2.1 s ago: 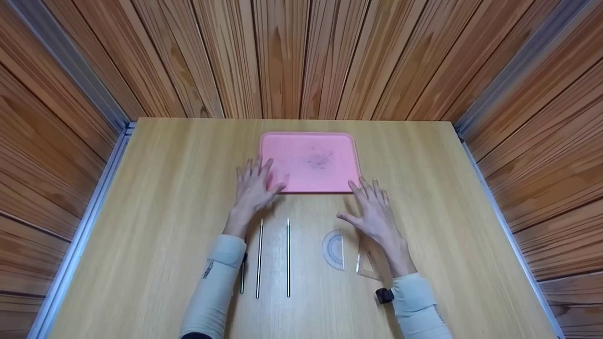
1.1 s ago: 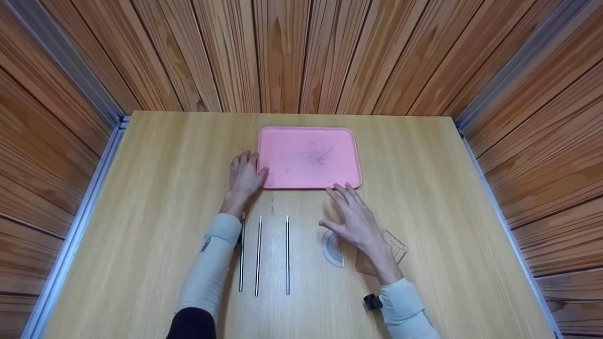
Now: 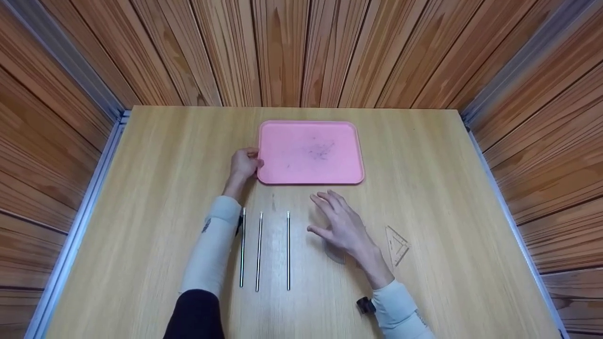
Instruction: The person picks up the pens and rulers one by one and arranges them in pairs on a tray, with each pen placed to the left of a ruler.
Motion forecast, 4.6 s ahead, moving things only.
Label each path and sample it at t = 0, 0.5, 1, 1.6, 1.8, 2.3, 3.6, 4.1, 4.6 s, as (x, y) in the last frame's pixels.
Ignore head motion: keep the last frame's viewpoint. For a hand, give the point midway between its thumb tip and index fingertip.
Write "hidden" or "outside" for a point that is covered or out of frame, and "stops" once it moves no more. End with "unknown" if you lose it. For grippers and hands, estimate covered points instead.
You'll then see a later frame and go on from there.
dark green pencil: (243, 248) (243, 248) (243, 248) (243, 248) (243, 248) (248, 247) (255, 247) stops
right hand: (314, 213) (295, 219) (269, 232) (246, 244) (241, 246) (236, 244) (255, 237) stops

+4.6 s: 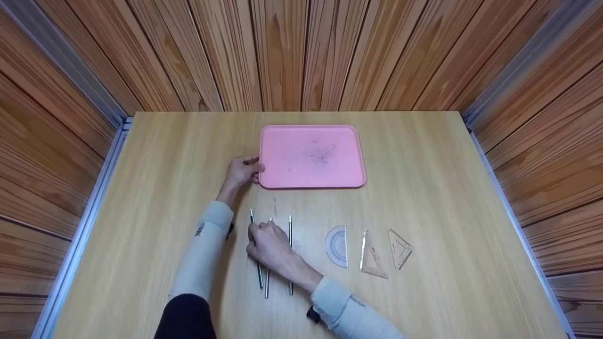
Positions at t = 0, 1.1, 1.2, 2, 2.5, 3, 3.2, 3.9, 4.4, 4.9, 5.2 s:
dark green pencil: (256, 249) (271, 198) (272, 194) (273, 171) (274, 164) (271, 161) stops
right hand: (258, 241) (272, 190) (273, 186) (274, 162) (275, 156) (272, 153) (271, 153) (269, 153) (267, 160) (293, 170) (314, 186)

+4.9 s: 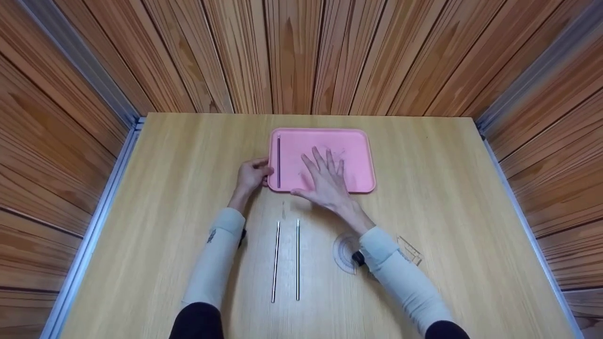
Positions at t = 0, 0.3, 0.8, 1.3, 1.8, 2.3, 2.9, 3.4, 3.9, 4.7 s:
right hand: (302, 174) (323, 191) (340, 214) (343, 237) (346, 250) (343, 251) (342, 253) (343, 249) (345, 251) (348, 242)

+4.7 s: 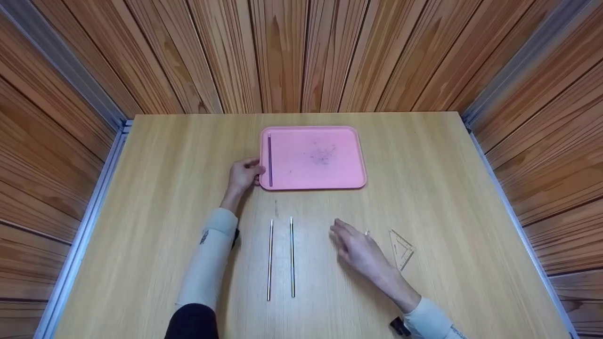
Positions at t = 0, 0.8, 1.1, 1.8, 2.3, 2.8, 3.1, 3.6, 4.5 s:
clear plastic protractor: (336, 242) (328, 220) (326, 209) (313, 179) (300, 164) (289, 160) (287, 158) stops
right hand: (341, 237) (338, 211) (336, 199) (321, 172) (308, 156) (296, 152) (295, 150) (290, 155) (292, 155)

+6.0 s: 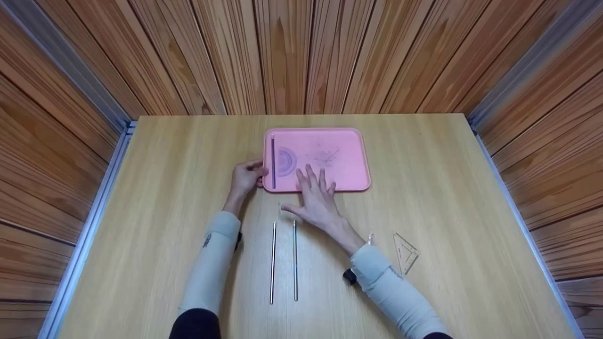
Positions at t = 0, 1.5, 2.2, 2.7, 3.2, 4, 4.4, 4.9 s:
red striped pencil: (273, 263) (273, 263) (274, 264) (274, 264) (275, 263) (286, 230) (296, 200) (303, 172)
right hand: (294, 189) (273, 253) (275, 255) (273, 253) (274, 253) (286, 218) (296, 192) (305, 165)

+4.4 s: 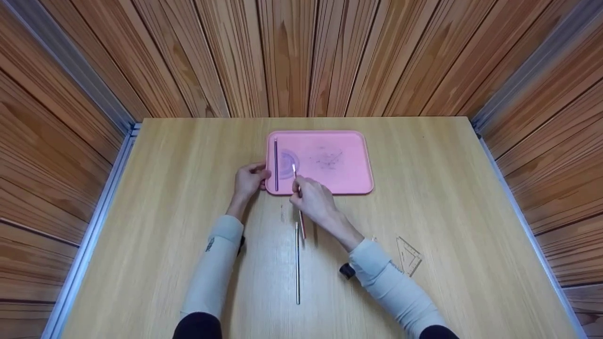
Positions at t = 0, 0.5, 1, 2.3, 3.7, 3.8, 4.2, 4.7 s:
red striped pencil: (299, 202) (306, 174) (309, 163) (304, 165) stops
right hand: (299, 195) (308, 168) (310, 156) (308, 156) (337, 177) (340, 183) (352, 203) (357, 222)

